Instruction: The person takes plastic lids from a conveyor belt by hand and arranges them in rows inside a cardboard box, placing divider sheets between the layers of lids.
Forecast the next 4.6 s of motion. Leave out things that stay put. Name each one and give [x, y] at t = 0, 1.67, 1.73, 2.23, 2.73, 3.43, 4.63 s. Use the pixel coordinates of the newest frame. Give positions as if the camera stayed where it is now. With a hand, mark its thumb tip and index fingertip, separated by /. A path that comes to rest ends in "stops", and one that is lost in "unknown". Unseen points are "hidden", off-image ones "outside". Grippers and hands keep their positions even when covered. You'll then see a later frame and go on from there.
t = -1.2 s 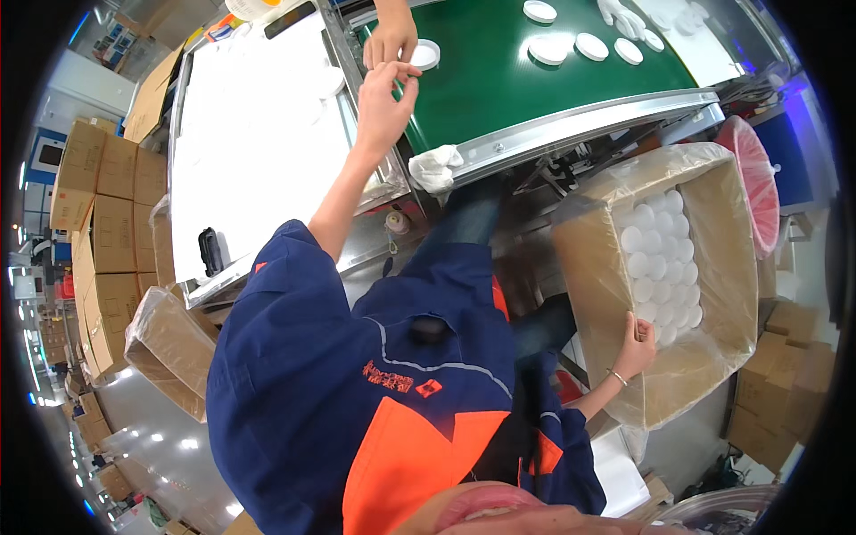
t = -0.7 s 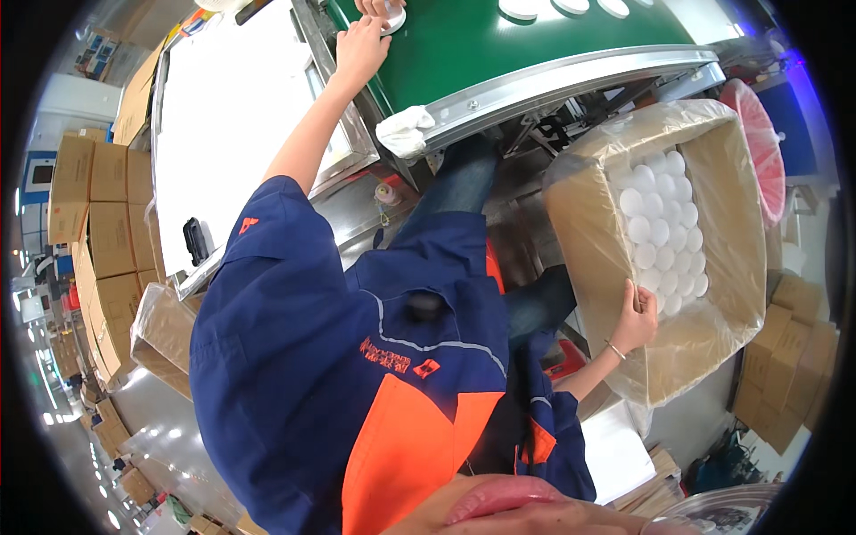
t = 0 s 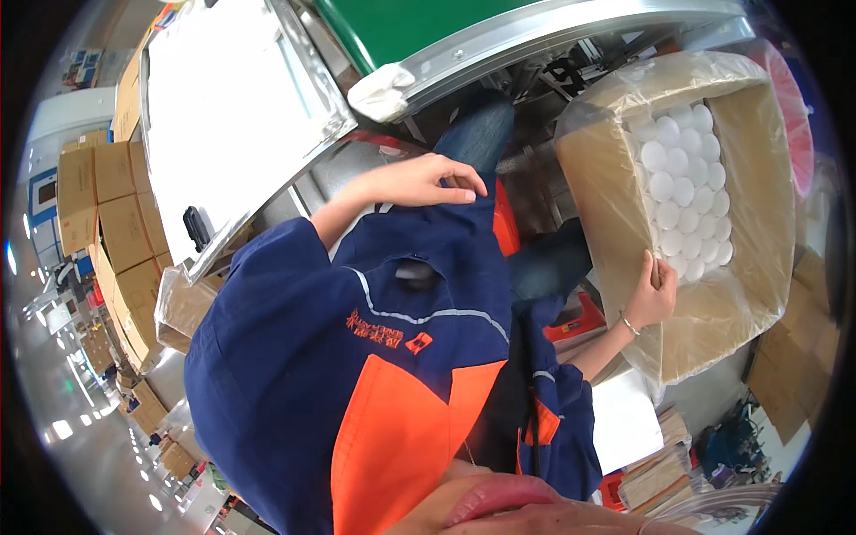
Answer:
white plastic lid: hidden [440, 127] [452, 125] [441, 223] [481, 243] [543, 196] hidden
left hand: [476, 193]/[485, 191] [450, 138]/[448, 139] [457, 134]/[457, 133] [434, 248]/[448, 240] [447, 262]/[466, 256] [496, 179]/[502, 170] [527, 232]/[528, 211]
right hand: [650, 253]/[658, 263] [694, 265]/[698, 271] [686, 247]/[688, 259] [658, 248]/[665, 263] [417, 260]/[432, 252] [498, 193]/[494, 188] [543, 198]/[527, 185]

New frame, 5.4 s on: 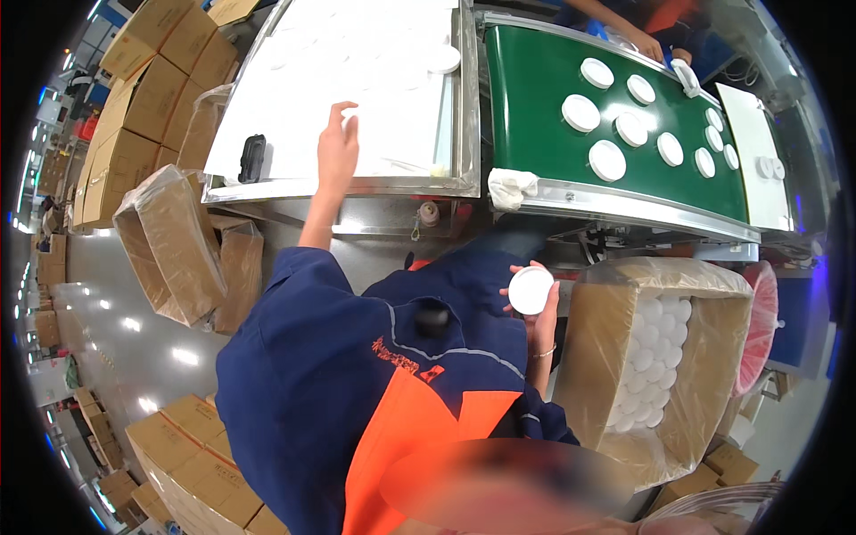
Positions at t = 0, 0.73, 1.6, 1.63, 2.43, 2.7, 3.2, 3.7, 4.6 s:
white plastic lid: [531, 290] [562, 314] hidden hidden hidden hidden hidden hidden hidden
white divider sheet: outside outside outside outside outside outside outside [624, 443] [629, 320]
left hand: [361, 124]/[362, 112] [441, 512]/[435, 480] [624, 293]/[601, 292] [621, 294]/[598, 290] [590, 349]/[600, 352] [590, 348]/[602, 352] [595, 358]/[603, 358] [651, 396]/[674, 386] [607, 293]/[611, 284]
right hand: [559, 279]/[532, 262] [579, 313]/[578, 291] [631, 474]/[642, 498] [611, 483]/[620, 507] outside outside outside [691, 398]/[690, 403] [582, 367]/[611, 361]

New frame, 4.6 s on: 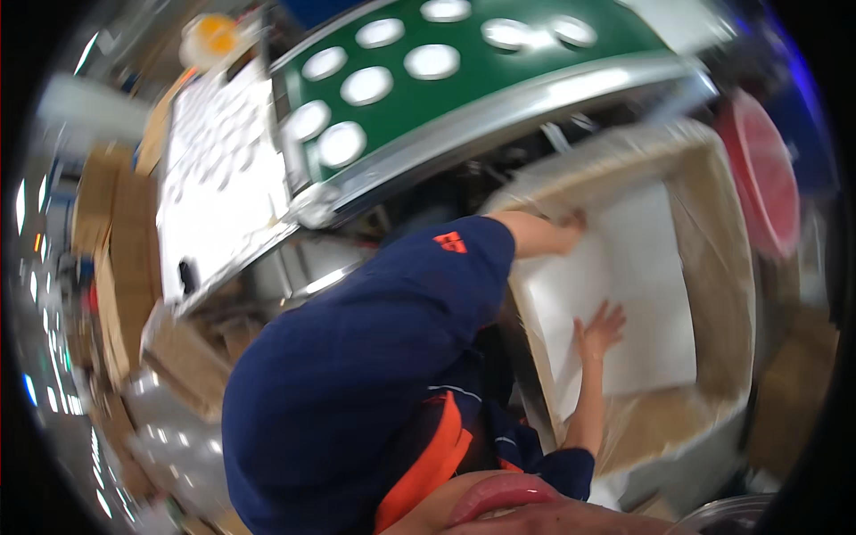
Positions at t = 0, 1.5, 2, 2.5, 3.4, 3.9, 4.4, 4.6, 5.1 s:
white divider sheet: [622, 294] [647, 348] stops
bunch of four white lids: [334, 104] [449, 117] [426, 119] [428, 107] [586, 216] [610, 232] [658, 290] [626, 304] [595, 294]
left hand: [602, 276]/[606, 266] [432, 116]/[460, 105] [415, 119]/[444, 113] [432, 113]/[447, 93] [552, 193]/[591, 201] [584, 222]/[613, 229] [645, 304]/[664, 293] [616, 297]/[634, 306] [607, 301]/[629, 301]
right hand: [591, 360]/[623, 348] [568, 411]/[617, 405] [631, 309]/[660, 300] [663, 370]/[685, 373] [573, 417]/[621, 407] [607, 363]/[627, 353] [550, 364]/[572, 337] stops

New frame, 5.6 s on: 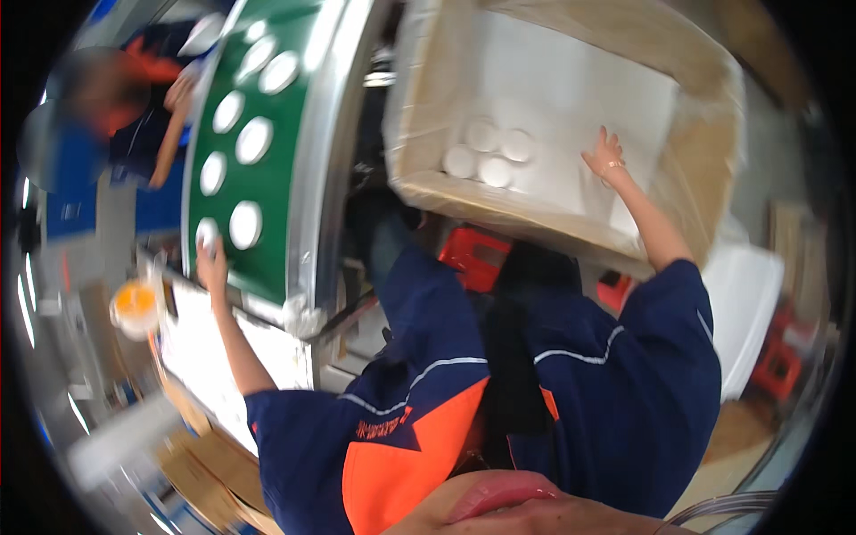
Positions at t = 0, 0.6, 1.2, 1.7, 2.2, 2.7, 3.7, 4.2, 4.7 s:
bunch of four white lids: [230, 194] [257, 168] [248, 151] [250, 184] [249, 193] [220, 270] [419, 178] [606, 170] [573, 179]
left hand: [223, 231]/[207, 226] [248, 230]/[227, 209] [237, 182]/[224, 154] [263, 181]/[264, 152] [260, 190]/[261, 173] [239, 255]/[219, 234] [367, 157]/[409, 121] [586, 171]/[601, 162] [572, 178]/[570, 165]
right hand: [590, 159]/[610, 130] [632, 187]/[646, 173] [586, 195]/[590, 146] [585, 196]/[593, 147] [517, 169]/[500, 141] [519, 169]/[506, 141] [738, 147]/[758, 134] [722, 136]/[737, 130] [726, 141]/[740, 137]

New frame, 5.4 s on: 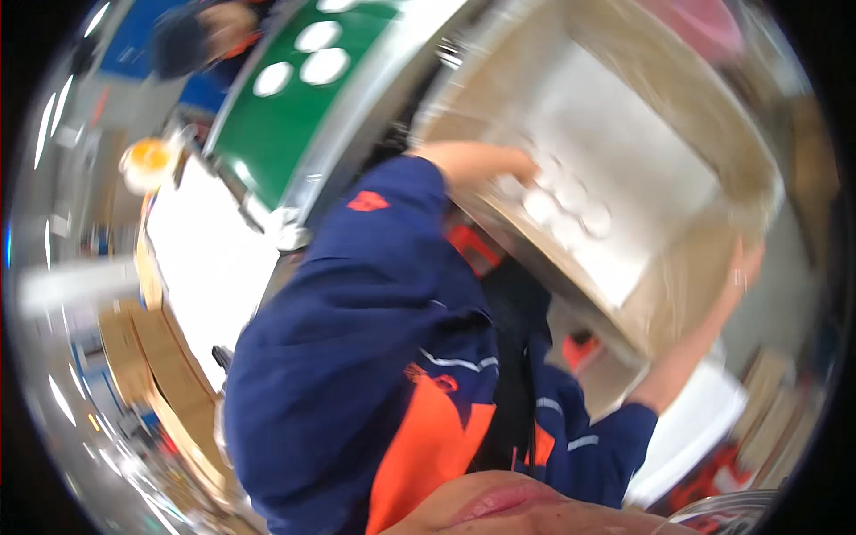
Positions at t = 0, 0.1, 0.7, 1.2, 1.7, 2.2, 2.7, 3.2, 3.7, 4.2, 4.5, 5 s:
bunch of four white lids: [310, 53] [310, 53] [318, 58] [323, 53] [331, 35] [333, 31] [436, 94] [522, 106] [566, 119] [579, 134] [603, 172] [573, 166]
left hand: [529, 189]/[529, 182] [534, 197]/[537, 187] [337, 76]/[303, 65] [331, 64]/[328, 53] [334, 30]/[329, 22] [337, 31]/[340, 21] [414, 77]/[447, 69] [525, 89]/[542, 75] [569, 123]/[580, 119] [597, 142]/[592, 130] [608, 190]/[609, 177] [543, 159]/[535, 125]
right hand: [742, 238]/[761, 240] [740, 238]/[760, 236] [591, 269]/[594, 253] [585, 254]/[589, 248] [627, 218]/[629, 213] [614, 231]/[619, 221] [584, 223]/[588, 209] [582, 224]/[588, 204] [583, 227]/[592, 210] [579, 225]/[589, 210] [570, 232]/[580, 215] [573, 229]/[584, 215]

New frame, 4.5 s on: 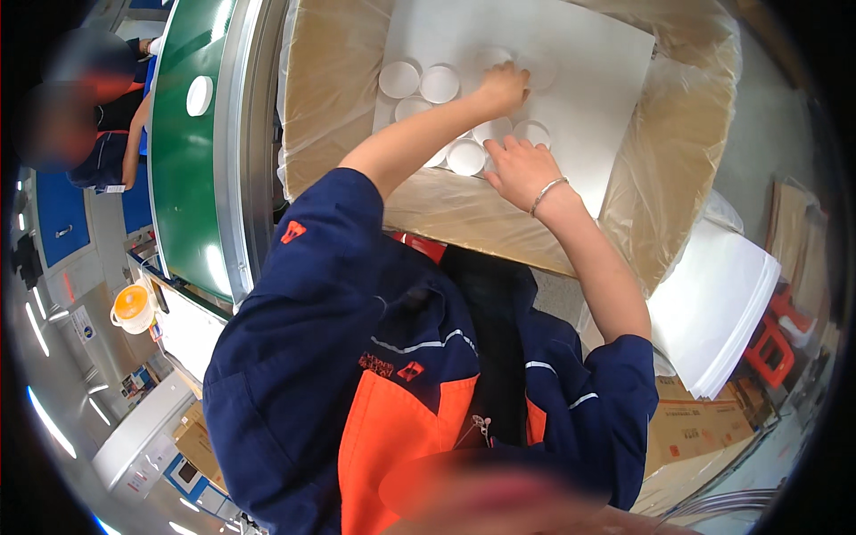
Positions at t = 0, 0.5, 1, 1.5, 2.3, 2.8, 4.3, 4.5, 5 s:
bunch of four white lids: [506, 78] [468, 93] stops
white plastic lid: [199, 96] [199, 96] [199, 96] [199, 96] [199, 96] [209, 124] [580, 143] [568, 174] hidden
left hand: [522, 93]/[518, 77] [438, 100]/[412, 71] [435, 132]/[432, 107] [365, 164]/[371, 146] [313, 157]/[314, 143] [205, 140]/[206, 142] [252, 289]/[243, 263] [255, 298]/[248, 274] [219, 345]/[205, 346]
right hand: [491, 174]/[494, 148] [495, 168]/[500, 144] [530, 138]/[537, 102] [601, 138]/[624, 140] [528, 118]/[513, 89] [528, 127]/[519, 92] [575, 141]/[584, 143] [558, 175]/[565, 178] [489, 135]/[496, 132]

